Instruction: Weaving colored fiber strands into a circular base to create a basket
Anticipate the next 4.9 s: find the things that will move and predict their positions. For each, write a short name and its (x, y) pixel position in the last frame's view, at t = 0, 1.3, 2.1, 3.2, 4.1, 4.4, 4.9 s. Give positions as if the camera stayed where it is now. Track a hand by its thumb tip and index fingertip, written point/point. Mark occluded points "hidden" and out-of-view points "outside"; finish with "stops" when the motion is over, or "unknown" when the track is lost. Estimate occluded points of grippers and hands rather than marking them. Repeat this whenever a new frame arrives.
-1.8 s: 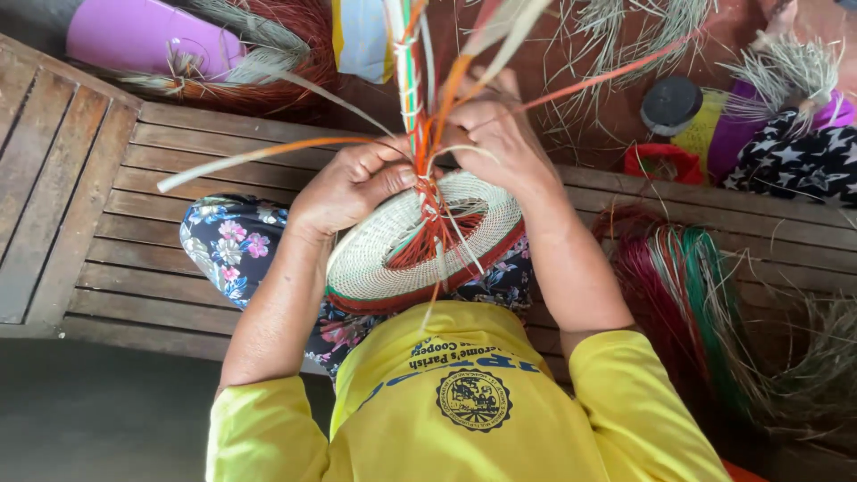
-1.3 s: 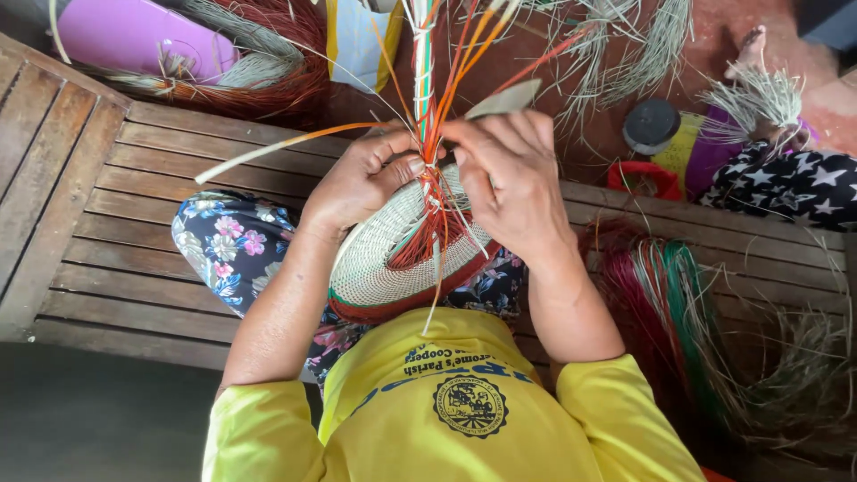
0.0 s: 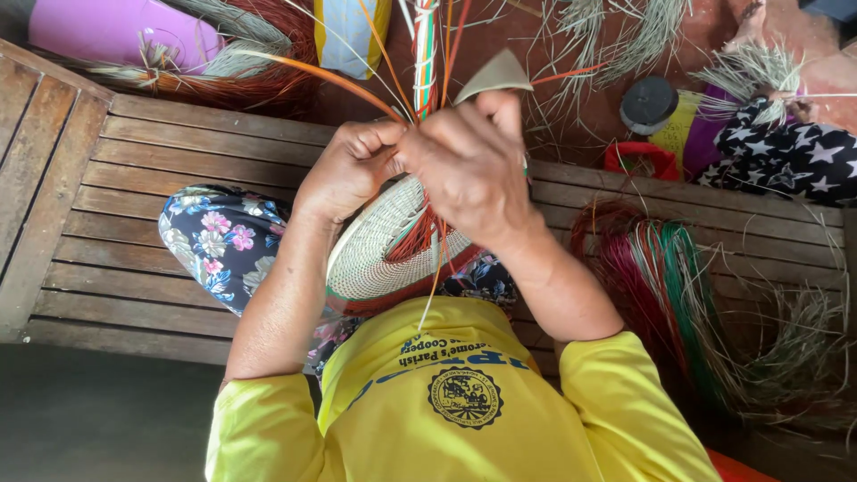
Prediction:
round woven fiber piece with bundled strand handle: (430, 214) (431, 209) (416, 203) (411, 205) (397, 205) (399, 202) (410, 204)
left hand: (417, 149)/(419, 157) (422, 162)/(430, 150) (404, 148)/(412, 137) (399, 153)/(405, 149) (398, 139)/(397, 150) (400, 144)/(395, 163) (396, 155)/(396, 163)
right hand: (405, 141)/(394, 141) (416, 133)/(407, 129) (418, 118)/(410, 83) (400, 166)/(390, 159) (397, 212)/(389, 215) (428, 205)/(401, 202) (408, 154)/(397, 149)

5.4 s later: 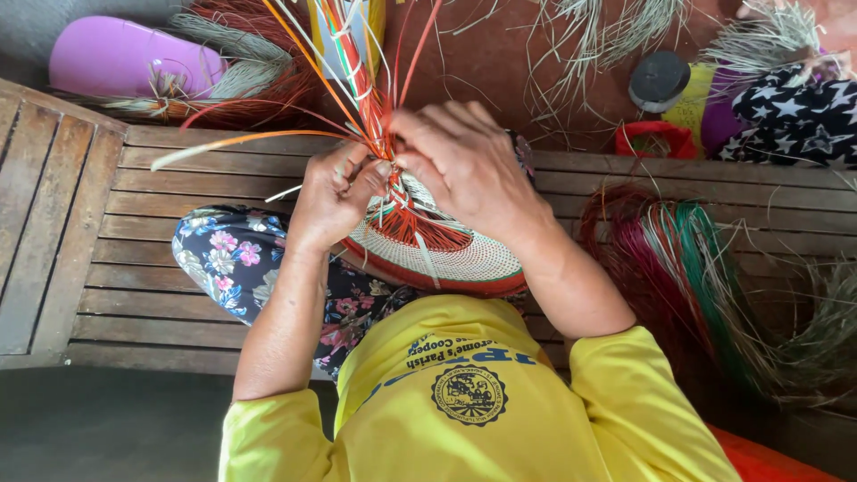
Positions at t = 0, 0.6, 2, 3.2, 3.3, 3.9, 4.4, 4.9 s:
round woven fiber piece with bundled strand handle: (400, 209) (398, 210) (384, 182) (408, 205) (405, 206) (401, 213) (409, 214) (412, 219)
left hand: (387, 166)/(388, 174) (388, 158)/(394, 159) (361, 122)/(375, 96) (401, 159)/(401, 152) (399, 160)/(399, 156) (394, 163)/(400, 146) (403, 168)/(409, 150) (414, 173)/(421, 161)
right hand: (395, 158)/(389, 125) (395, 275)/(403, 280) (417, 139)/(404, 118) (385, 154)/(372, 134) (385, 157)/(370, 147) (408, 212)/(399, 207) (417, 197)/(416, 186) (414, 193)/(409, 169)

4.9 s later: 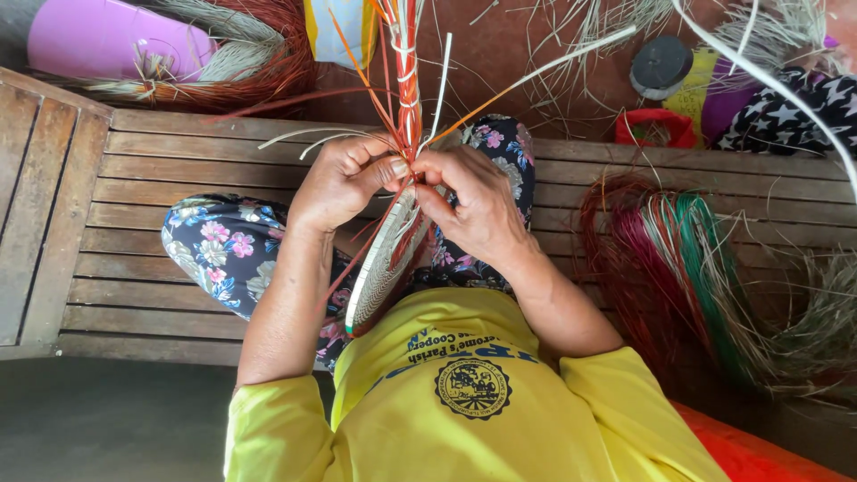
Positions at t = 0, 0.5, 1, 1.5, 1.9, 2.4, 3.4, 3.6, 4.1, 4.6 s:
round woven fiber piece with bundled strand handle: (411, 212) (416, 202) (398, 200) (405, 208) (397, 200) (398, 203) (404, 211) (406, 211) (401, 208) (397, 206)
left hand: (413, 163)/(420, 150) (412, 156)/(418, 148) (378, 151)/(395, 115) (396, 167)/(417, 152) (389, 151)/(405, 141) (393, 156)/(404, 147) (396, 163)/(401, 158) (404, 167)/(403, 164) (394, 156)/(401, 148) (384, 157)/(385, 164)
right hand: (414, 184)/(409, 160) (404, 143)/(396, 142) (415, 139)/(399, 101) (429, 126)/(436, 137) (416, 117)/(427, 117) (388, 162)/(381, 158) (415, 174)/(394, 168) (412, 163)/(387, 149) (392, 162)/(373, 150) (422, 211)/(396, 156)

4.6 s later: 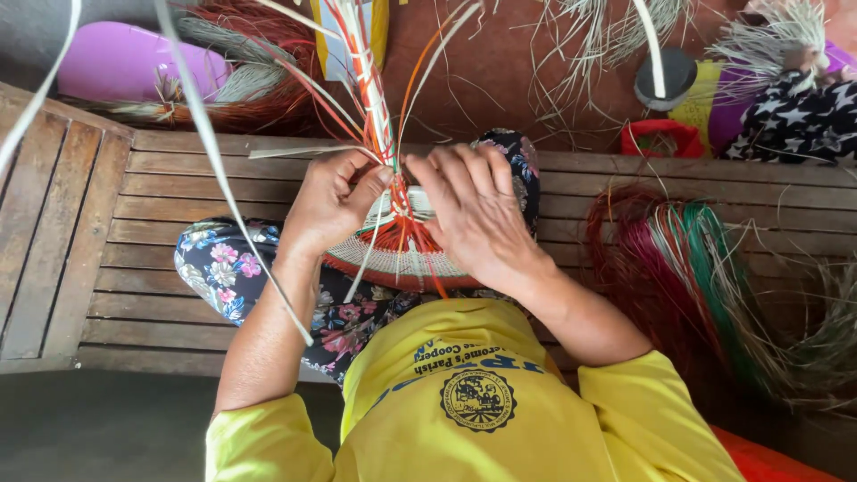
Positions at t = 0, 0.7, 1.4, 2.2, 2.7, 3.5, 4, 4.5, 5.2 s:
round woven fiber piece with bundled strand handle: (403, 217) (404, 217) (407, 214) (406, 208) (411, 208) (419, 205) (422, 212) (428, 210) (432, 208)
left hand: (390, 170)/(392, 177) (389, 173)/(394, 165) (381, 170)/(387, 163) (386, 152)/(395, 150) (394, 162)/(412, 140) (406, 153)/(412, 151) (420, 153)/(421, 161) (419, 161)/(423, 154) (420, 152)/(431, 148)
right hand: (427, 222)/(402, 169) (427, 197)/(416, 166) (403, 135)/(400, 137) (423, 160)/(422, 143) (411, 118)/(413, 121) (375, 210)/(365, 205) (411, 188)/(424, 173) (434, 166)/(425, 155) (434, 155)/(418, 156)

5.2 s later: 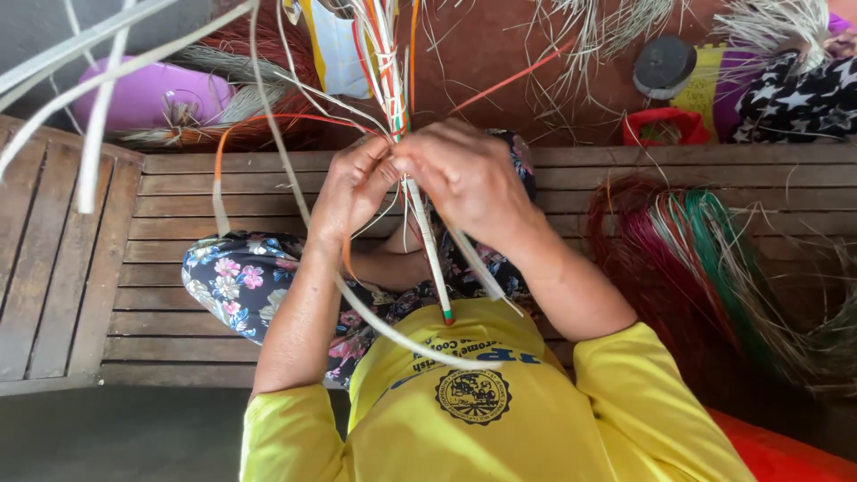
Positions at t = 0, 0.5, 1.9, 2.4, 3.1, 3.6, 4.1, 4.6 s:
round woven fiber piece with bundled strand handle: (418, 212) (414, 213) (401, 233) (379, 231) (381, 230) (386, 222) stops
left hand: (404, 158)/(415, 154) (402, 154)/(405, 160) (381, 197)/(410, 182) (360, 174)/(370, 151) (368, 180)/(374, 168) (375, 178)/(361, 186) (379, 175)/(385, 155) (377, 172)/(379, 158)
right hand: (412, 160)/(396, 163) (419, 201)/(404, 188) (413, 118)/(399, 121) (369, 207)/(352, 167) (359, 203)/(347, 209) (361, 183)/(352, 161) (375, 182)/(355, 158) (365, 184)/(348, 146)

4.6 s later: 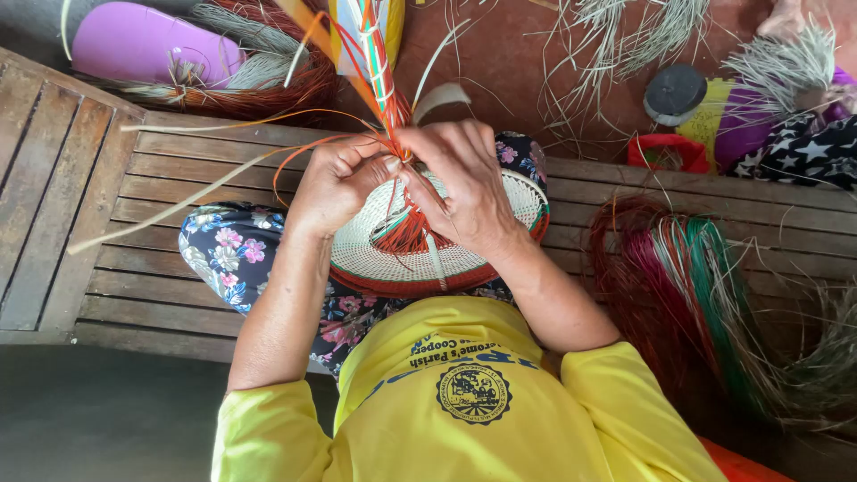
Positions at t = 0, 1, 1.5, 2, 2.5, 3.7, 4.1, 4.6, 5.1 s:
left hand: (407, 160)/(411, 146) (404, 147)/(416, 141) (387, 159)/(406, 152) (385, 168)/(399, 143) (383, 163)/(398, 153) (404, 164)/(410, 160) (396, 161)/(404, 156) (402, 158)/(409, 151) (409, 161)/(411, 159)
right hand: (401, 170)/(393, 129) (411, 156)/(421, 134) (421, 170)/(422, 152) (421, 135)/(429, 132) (401, 143)/(410, 141) (414, 179)/(419, 173) (414, 175)/(416, 176) (428, 184)/(425, 189) (417, 167)/(380, 162)

